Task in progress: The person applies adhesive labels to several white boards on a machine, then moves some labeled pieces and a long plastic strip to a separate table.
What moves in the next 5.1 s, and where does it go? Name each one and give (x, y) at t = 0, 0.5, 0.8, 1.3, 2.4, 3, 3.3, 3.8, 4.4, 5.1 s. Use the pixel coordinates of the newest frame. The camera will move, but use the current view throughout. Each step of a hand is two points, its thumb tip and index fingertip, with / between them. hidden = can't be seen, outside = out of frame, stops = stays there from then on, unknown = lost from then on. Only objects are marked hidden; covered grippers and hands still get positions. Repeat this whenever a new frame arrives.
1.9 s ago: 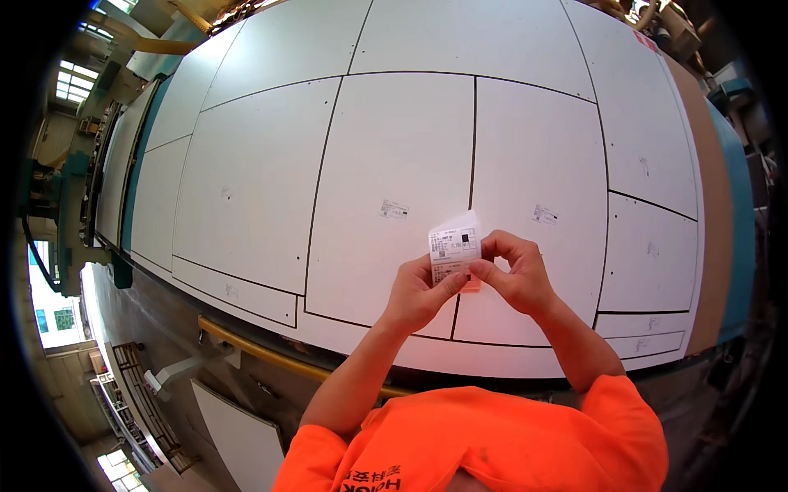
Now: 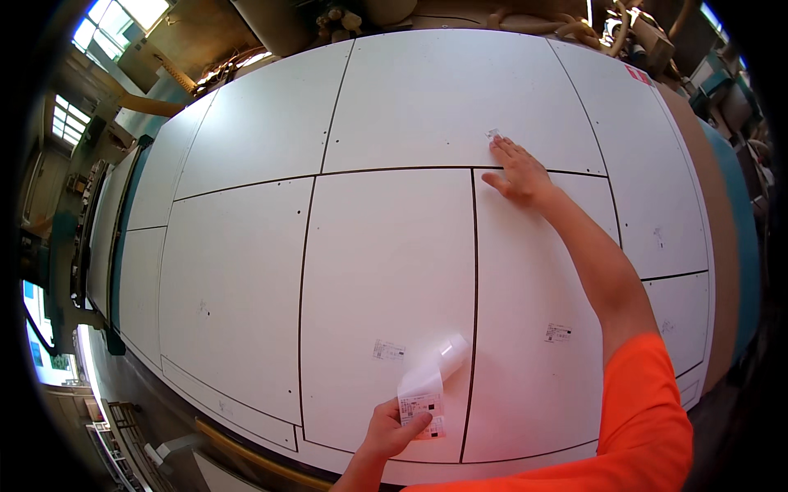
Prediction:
white label backing strip: (425, 381) (440, 464) outside outside (194, 399) (209, 367) (218, 368) (235, 347) (227, 347) (152, 360)
printed adhesive label: (494, 135) (521, 136) (521, 136) (521, 136) (521, 136) (521, 136) (521, 136) (521, 136) (521, 136) hidden
printed adhesive label: (419, 405) outside outside hidden (161, 370) (195, 333) (199, 329) (234, 150) (265, 142) (266, 142)
printed adhesive label: (428, 428) outside hidden hidden hidden hidden hidden (211, 350) (200, 345) (146, 367)
left hand: (428, 416)/(429, 402) (437, 490)/(435, 466) outside outside (190, 380)/(197, 377) (219, 355)/(226, 350) (220, 356)/(228, 349) (215, 358)/(221, 356) (205, 350)/(210, 345) (149, 357)/(162, 354)
right hand: (488, 172)/(496, 143) (471, 483)/(468, 464) outside outside (178, 374)/(180, 371) (208, 343)/(206, 335) (215, 333)/(215, 331) (250, 136)/(257, 136) (272, 165)/(285, 140) (154, 361)/(146, 354)

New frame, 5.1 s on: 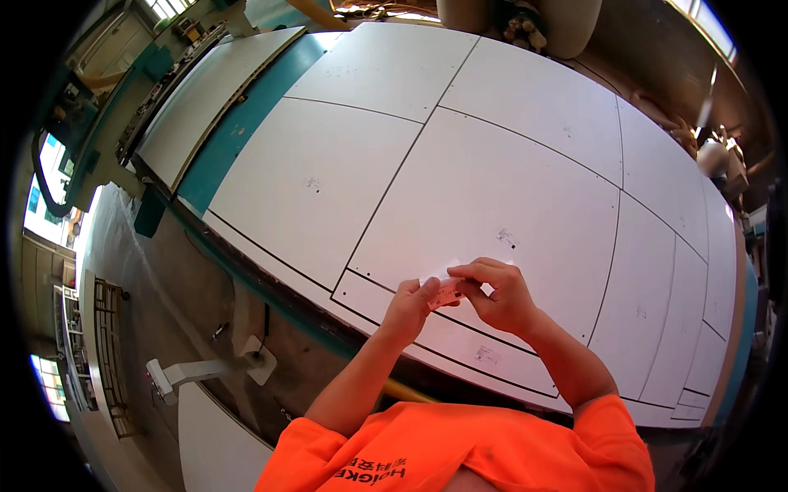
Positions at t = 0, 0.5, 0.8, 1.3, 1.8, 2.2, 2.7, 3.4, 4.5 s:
white label backing strip: (437, 283) (358, 245) (308, 256) (293, 242) (295, 247) (301, 249) (334, 321) outside hidden
printed adhesive label: (446, 293) (346, 263) (377, 157) (390, 101) (371, 94) (377, 97) (377, 97) hidden hidden
left hand: (434, 277)/(453, 278) (354, 243)/(366, 252) (303, 238)/(306, 239) (294, 243)/(297, 237) (297, 245)/(299, 240) (301, 241)/(302, 238) (335, 311)/(338, 301) outside unknown
right hand: (462, 286)/(453, 273) (375, 261)/(370, 258) (383, 161)/(390, 163) (397, 101)/(401, 104) (372, 109)/(377, 92) (396, 128)/(408, 116) (347, 315)/(342, 303) outside unknown

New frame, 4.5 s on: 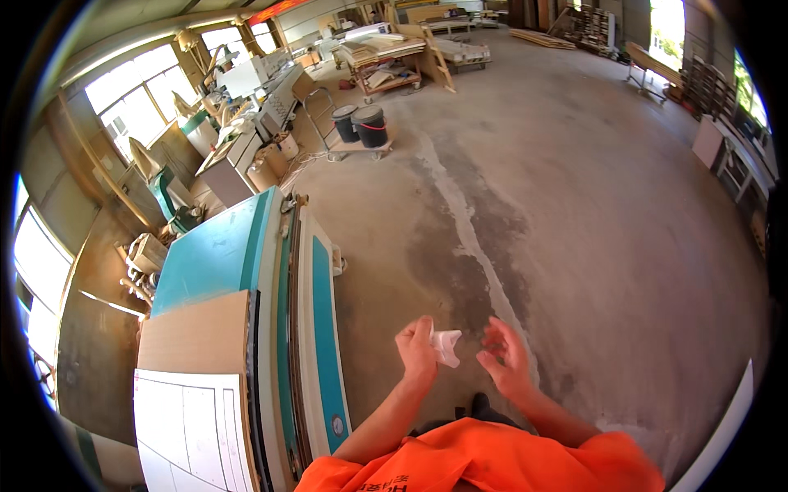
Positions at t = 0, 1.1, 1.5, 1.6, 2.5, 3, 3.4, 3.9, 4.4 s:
white label backing strip: (445, 346) (344, 122) (303, 123) (295, 124) (246, 128) hidden hidden hidden hidden
left hand: (428, 320)/(431, 335) (333, 119)/(339, 121) (326, 106)/(326, 106) (318, 109)/(322, 109) (249, 125)/(242, 129) (258, 155)/(255, 165) (285, 186)/(284, 191) (306, 152)/(307, 154) (359, 156)/(360, 159)
right hand: (481, 351)/(484, 328) (344, 118)/(339, 112) (326, 99)/(323, 106) (319, 103)/(316, 108) (292, 119)/(292, 120) (297, 134)/(300, 135) (303, 123)/(306, 124) (309, 76)/(315, 73) (339, 42)/(341, 38)

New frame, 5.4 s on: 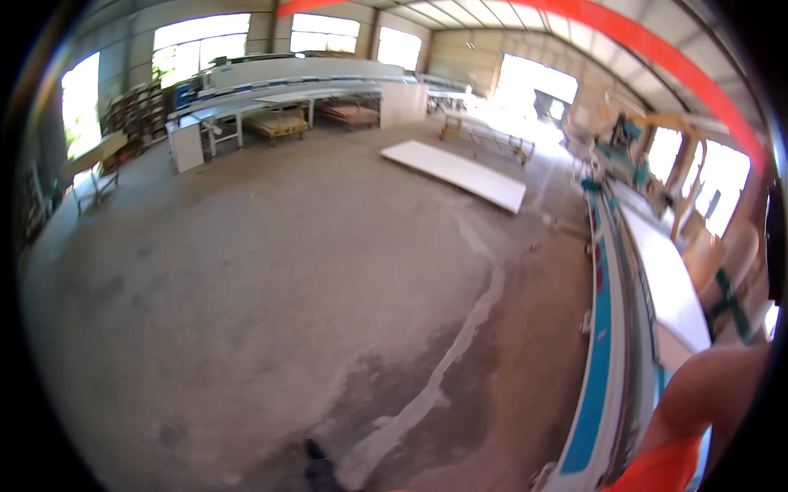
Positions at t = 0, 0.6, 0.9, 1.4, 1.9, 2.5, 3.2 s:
left hand: outside (219, 383)/(219, 380) (235, 342)/(236, 346) (327, 311)/(348, 307) (323, 346)/(329, 343) (415, 335)/(410, 335) (562, 314)/(559, 316)
right hand: (718, 344)/(736, 312) (323, 375)/(325, 370) (296, 314)/(298, 316) (350, 307)/(349, 310) (391, 440)/(388, 443) (487, 425)/(489, 429) (593, 394)/(595, 397)

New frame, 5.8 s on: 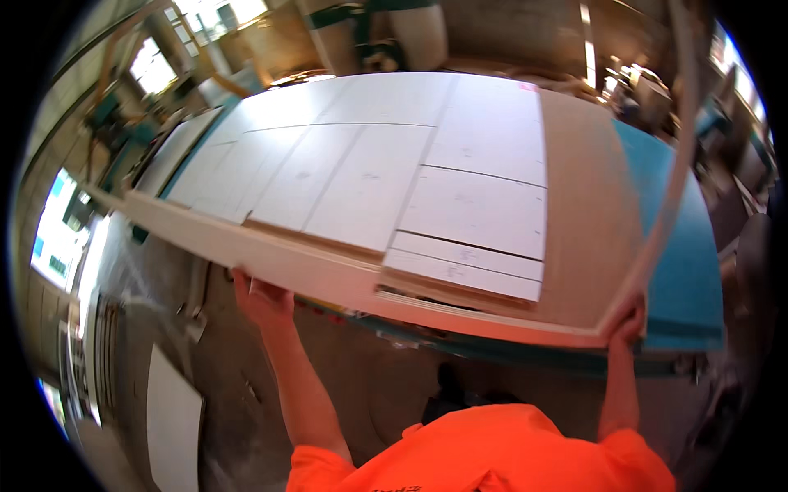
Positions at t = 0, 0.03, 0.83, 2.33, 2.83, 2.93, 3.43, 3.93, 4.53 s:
long white board offcut strip: (314, 273) (308, 276) (223, 458) (118, 371) (89, 343) (86, 340) (84, 322) (97, 287) (95, 267)
left hand: (238, 270)/(259, 250) (217, 272)/(240, 249) (160, 449)/(170, 437) unknown
right hand: (641, 293)/(632, 284) (642, 298)/(632, 289) (661, 262)/(643, 254) (163, 220)/(165, 216) (108, 251)/(109, 249) (99, 253)/(99, 251) (84, 275)/(85, 270) (83, 271)/(82, 262) (88, 263)/(87, 255)

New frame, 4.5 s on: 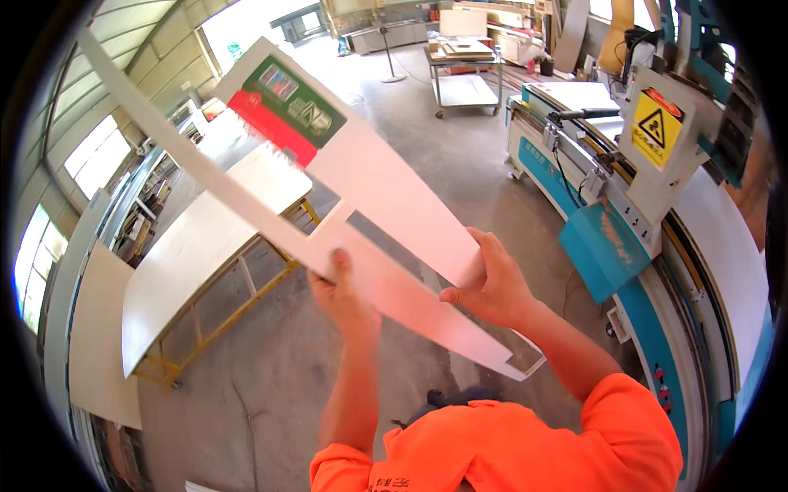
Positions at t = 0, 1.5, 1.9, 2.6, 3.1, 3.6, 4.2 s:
long white board offcut strip: (400, 252) (466, 65) (494, 44) (531, 40) (537, 48) (536, 55) (523, 68)
left hand: (340, 252)/(332, 243) (439, 78)/(437, 80) (403, 139)/(401, 141) (459, 87)/(459, 89) (483, 87)/(483, 89) (497, 96)/(497, 100) (512, 107)/(512, 111)
right hand: (447, 299)/(468, 235) (463, 78)/(469, 84) (491, 54)/(496, 61) (528, 47)/(531, 52) (537, 54)/(541, 59) (537, 51)/(542, 55) (519, 87)/(519, 92)

